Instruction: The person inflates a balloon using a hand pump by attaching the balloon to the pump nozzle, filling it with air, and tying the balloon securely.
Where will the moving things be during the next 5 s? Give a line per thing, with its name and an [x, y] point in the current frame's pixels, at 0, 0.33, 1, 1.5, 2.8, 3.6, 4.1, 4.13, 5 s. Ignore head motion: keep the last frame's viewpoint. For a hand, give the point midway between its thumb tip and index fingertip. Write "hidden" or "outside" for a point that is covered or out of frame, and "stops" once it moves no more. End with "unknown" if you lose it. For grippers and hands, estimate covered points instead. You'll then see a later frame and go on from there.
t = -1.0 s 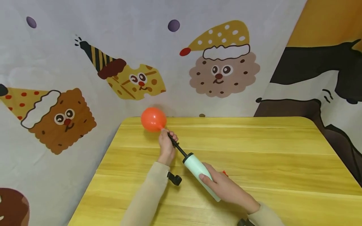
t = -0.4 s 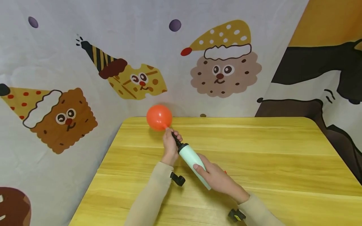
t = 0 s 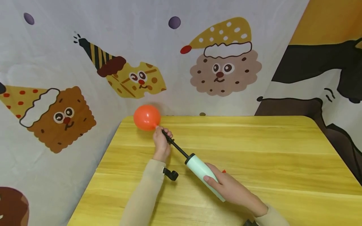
inflated red balloon: [147, 117] [149, 115] [161, 117] [147, 117] [145, 116] [158, 117] [153, 118] [151, 117] [155, 120]
mint green hand pump: [200, 171] [200, 171] [193, 161] [196, 170] [198, 171] [193, 164] [191, 163] [191, 164] [195, 168]
left hand: [161, 127] [162, 125] [173, 130] [160, 127] [158, 126] [170, 131] [165, 130] [163, 129] [168, 133]
right hand: [205, 170] [205, 170] [195, 159] [201, 168] [203, 169] [196, 163] [195, 163] [196, 164] [198, 167]

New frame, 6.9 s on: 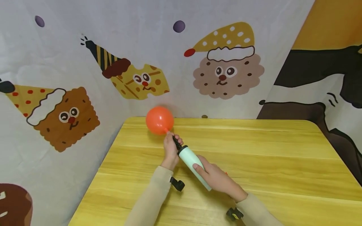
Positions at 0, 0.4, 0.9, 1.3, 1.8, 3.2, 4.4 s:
inflated red balloon: [159, 120] [151, 119] [140, 120] [144, 119] [159, 119] [161, 121] [174, 117]
mint green hand pump: [192, 163] [193, 167] [200, 176] [197, 173] [193, 164] [195, 166] [249, 156]
left hand: [172, 133] [163, 131] [154, 129] [160, 130] [173, 133] [170, 133] [182, 134]
right hand: [194, 160] [198, 165] [206, 177] [203, 172] [196, 162] [198, 165] [256, 164]

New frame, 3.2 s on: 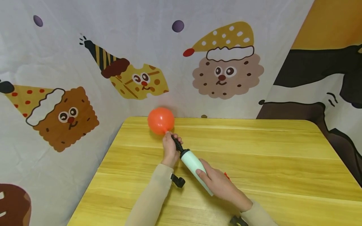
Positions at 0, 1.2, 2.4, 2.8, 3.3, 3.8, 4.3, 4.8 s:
inflated red balloon: [161, 121] [173, 117] [180, 119] [184, 120] [198, 122] [204, 125] [204, 122] [210, 116]
mint green hand pump: [193, 166] [248, 156] [266, 159] [269, 162] stops
left hand: [170, 133] [181, 134] [185, 140] [188, 142] [198, 147] [204, 150] [207, 150] [206, 154]
right hand: [197, 165] [256, 164] [273, 165] [261, 158] [217, 151] [204, 143] [201, 141] [204, 137]

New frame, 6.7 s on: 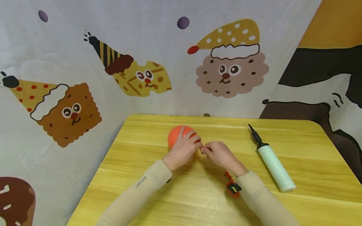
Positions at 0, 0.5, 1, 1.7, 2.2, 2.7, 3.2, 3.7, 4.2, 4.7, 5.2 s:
inflated red balloon: [181, 138] [177, 137] [182, 140] [180, 141] [181, 141] [169, 130] [178, 137] [190, 154] [194, 165] [203, 158] [195, 155]
left hand: [199, 147] [193, 147] [203, 153] [201, 148] [201, 148] [190, 135] [198, 141] [204, 151] [208, 152] [202, 134] [198, 128]
right hand: [203, 154] [206, 156] [204, 155] [208, 154] [208, 150] [222, 151] [237, 133] [232, 118] [223, 116] [209, 131] [209, 144]

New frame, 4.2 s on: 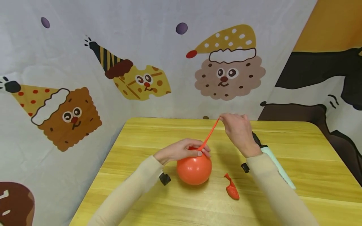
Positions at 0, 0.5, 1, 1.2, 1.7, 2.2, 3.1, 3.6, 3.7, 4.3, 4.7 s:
inflated red balloon: [194, 167] [202, 160] [195, 157] [194, 157] [192, 151] [192, 142] [199, 158] [199, 167] [197, 168] stops
left hand: [208, 154] [201, 136] [197, 130] [200, 133] [206, 139] [206, 141] [206, 143] [205, 145] [205, 146] stops
right hand: [221, 119] [209, 133] [208, 146] [210, 147] [207, 146] [206, 146] [210, 137] [205, 143] [204, 144] stops

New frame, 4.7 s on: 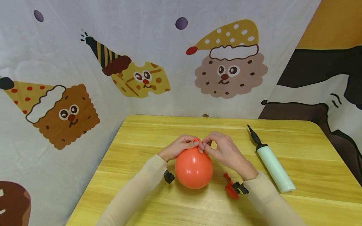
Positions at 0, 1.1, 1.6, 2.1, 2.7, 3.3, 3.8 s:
inflated red balloon: [194, 168] [197, 165] [200, 168] [200, 170] [196, 172] [194, 173] [193, 175]
left hand: [203, 147] [204, 140] [206, 142] [203, 144] [203, 145] [204, 147] [204, 147]
right hand: [204, 147] [210, 149] [211, 143] [210, 146] [208, 147] stops

